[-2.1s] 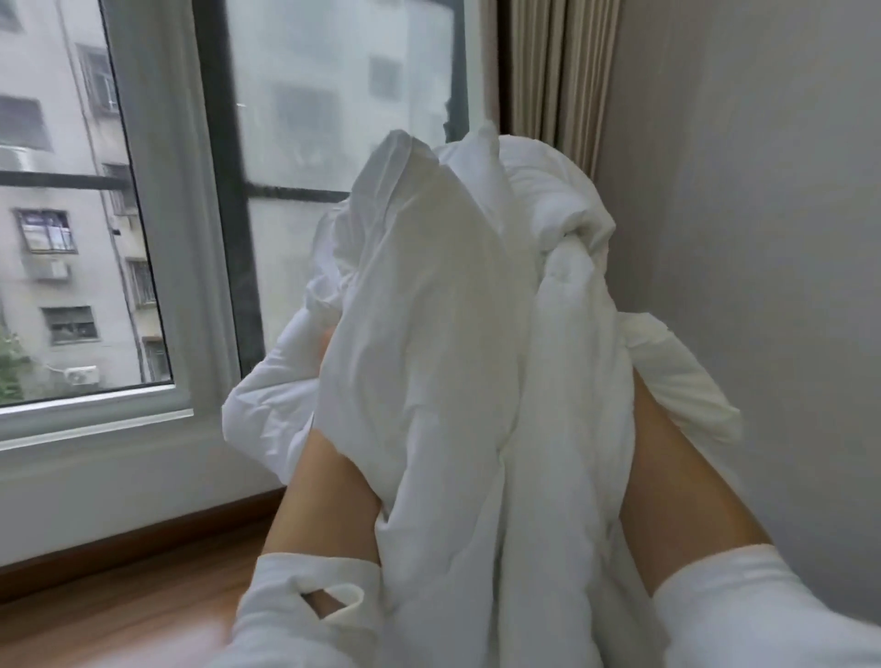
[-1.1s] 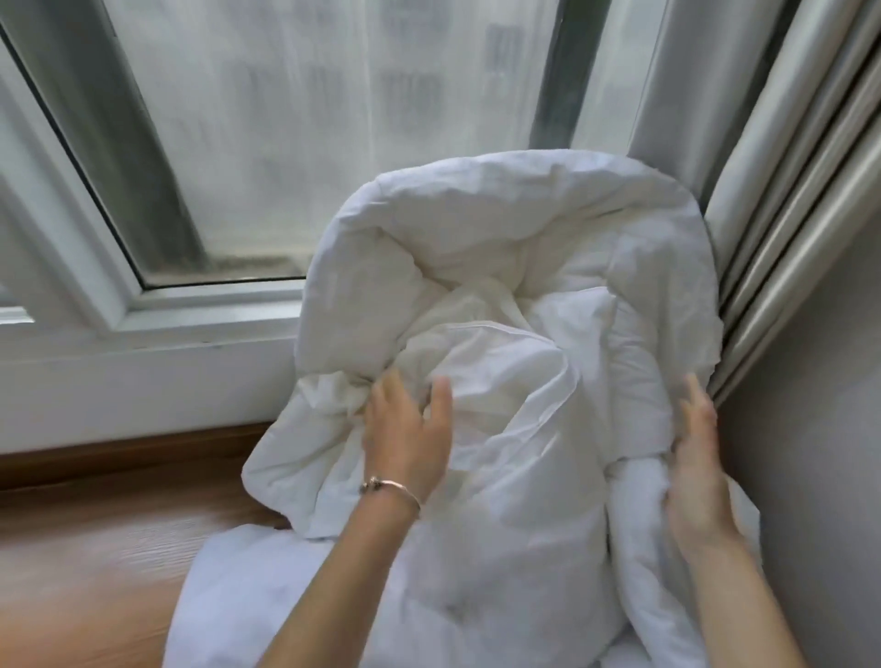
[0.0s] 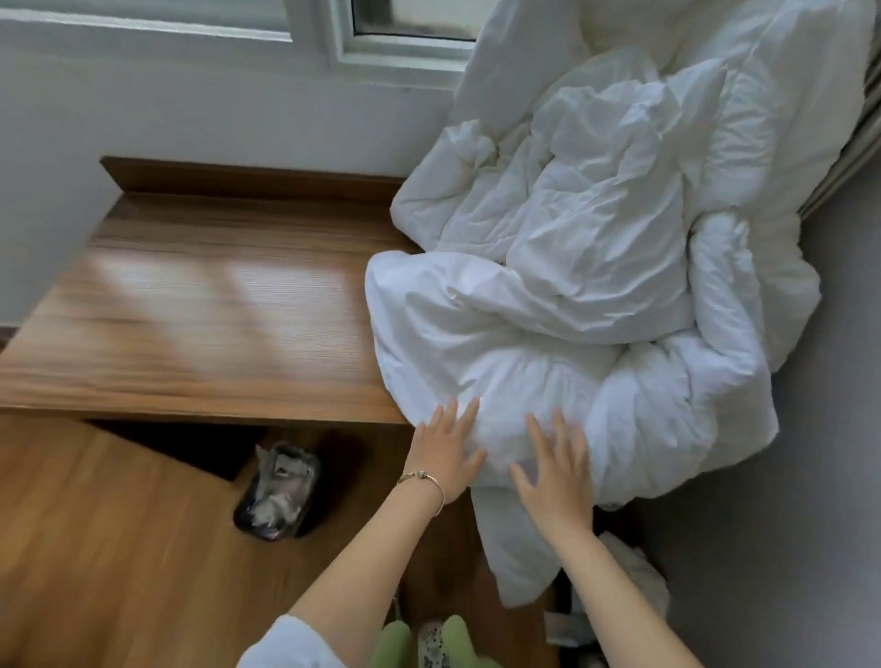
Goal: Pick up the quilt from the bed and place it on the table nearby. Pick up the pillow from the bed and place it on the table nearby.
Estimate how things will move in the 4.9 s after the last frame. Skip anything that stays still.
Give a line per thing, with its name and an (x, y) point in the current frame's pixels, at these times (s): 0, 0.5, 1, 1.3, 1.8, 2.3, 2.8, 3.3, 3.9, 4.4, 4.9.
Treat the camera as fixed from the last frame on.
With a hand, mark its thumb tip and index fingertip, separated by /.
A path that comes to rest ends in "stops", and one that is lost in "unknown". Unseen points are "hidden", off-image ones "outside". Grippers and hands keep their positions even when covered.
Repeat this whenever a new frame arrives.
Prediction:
white quilt: (606, 262) (466, 371) stops
left hand: (483, 445)/(476, 395) (190, 633)/(164, 602) outside outside outside outside unknown
right hand: (510, 462)/(533, 413) (271, 601)/(289, 552) outside outside outside outside unknown

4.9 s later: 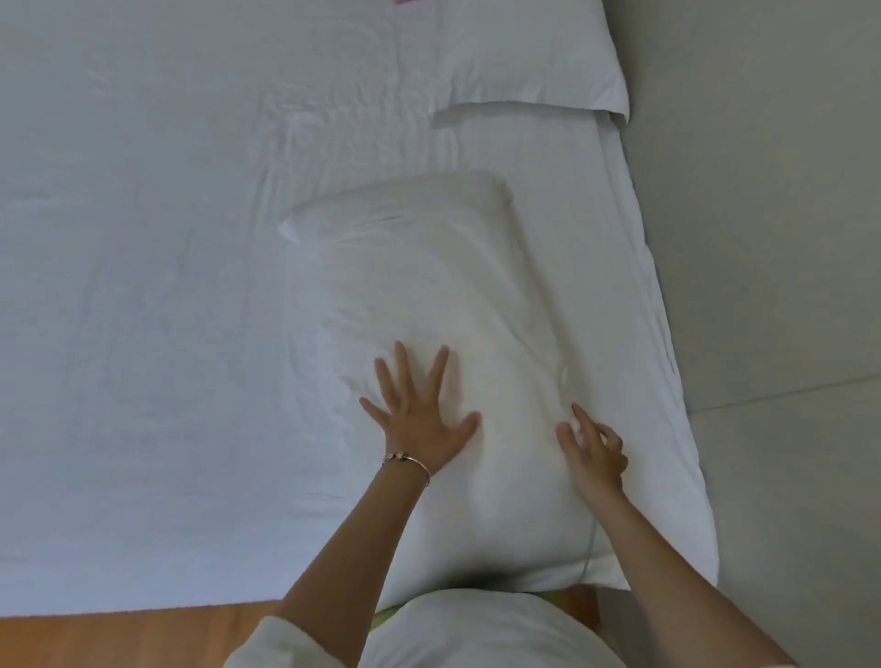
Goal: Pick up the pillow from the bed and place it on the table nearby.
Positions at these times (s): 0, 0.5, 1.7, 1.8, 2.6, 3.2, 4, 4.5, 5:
white pillow: (440, 386) (455, 381) (443, 426) (401, 454) outside hidden hidden hidden hidden
white charging cable: (592, 537) (576, 629) hidden hidden hidden hidden hidden hidden hidden
left hand: (482, 416)/(440, 348) (519, 435)/(476, 361) (385, 427)/(324, 406) (336, 459)/(274, 438) outside unknown
right hand: (560, 422)/(571, 409) (643, 499)/(645, 469) (460, 391)/(485, 317) (422, 411)/(440, 336) outside unknown

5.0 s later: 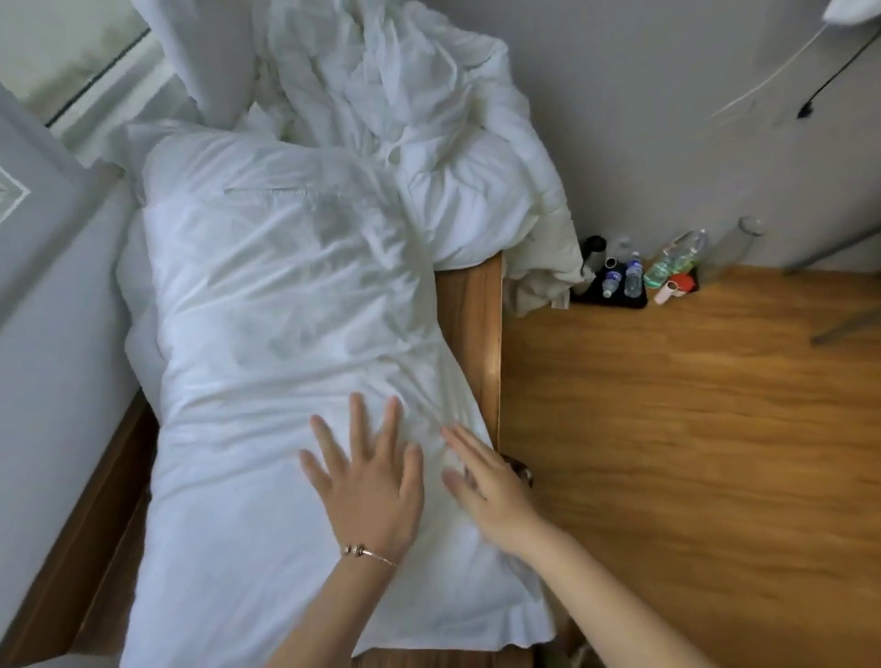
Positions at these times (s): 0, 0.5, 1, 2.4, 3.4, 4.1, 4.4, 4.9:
left hand: (411, 445)/(396, 402) outside outside unknown
right hand: (440, 467)/(437, 425) outside outside unknown

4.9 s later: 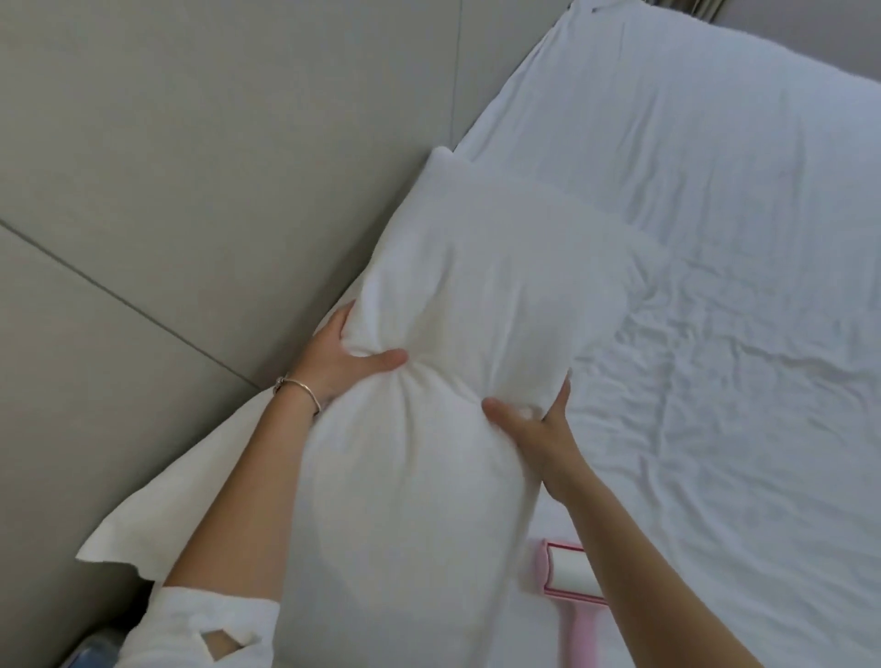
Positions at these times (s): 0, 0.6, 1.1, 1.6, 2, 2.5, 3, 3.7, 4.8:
white pillow: (440, 399) outside hidden hidden hidden hidden hidden outside outside
left hand: (412, 358)/(375, 309) outside unknown
right hand: (478, 401)/(551, 353) outside unknown

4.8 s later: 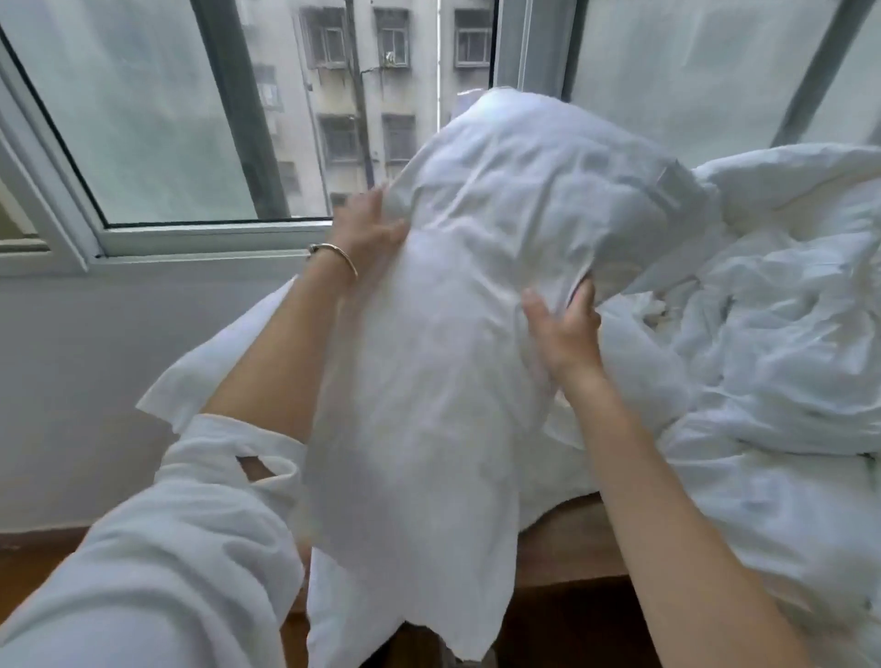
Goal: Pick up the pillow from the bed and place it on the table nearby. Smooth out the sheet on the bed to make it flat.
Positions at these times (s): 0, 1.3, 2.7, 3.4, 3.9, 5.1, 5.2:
white pillow: (454, 317) (408, 343) hidden hidden hidden hidden hidden
left hand: (423, 223)/(407, 202) (340, 440)/(359, 405) outside outside outside outside outside
right hand: (522, 292)/(574, 279) (350, 458)/(366, 425) outside outside outside outside outside

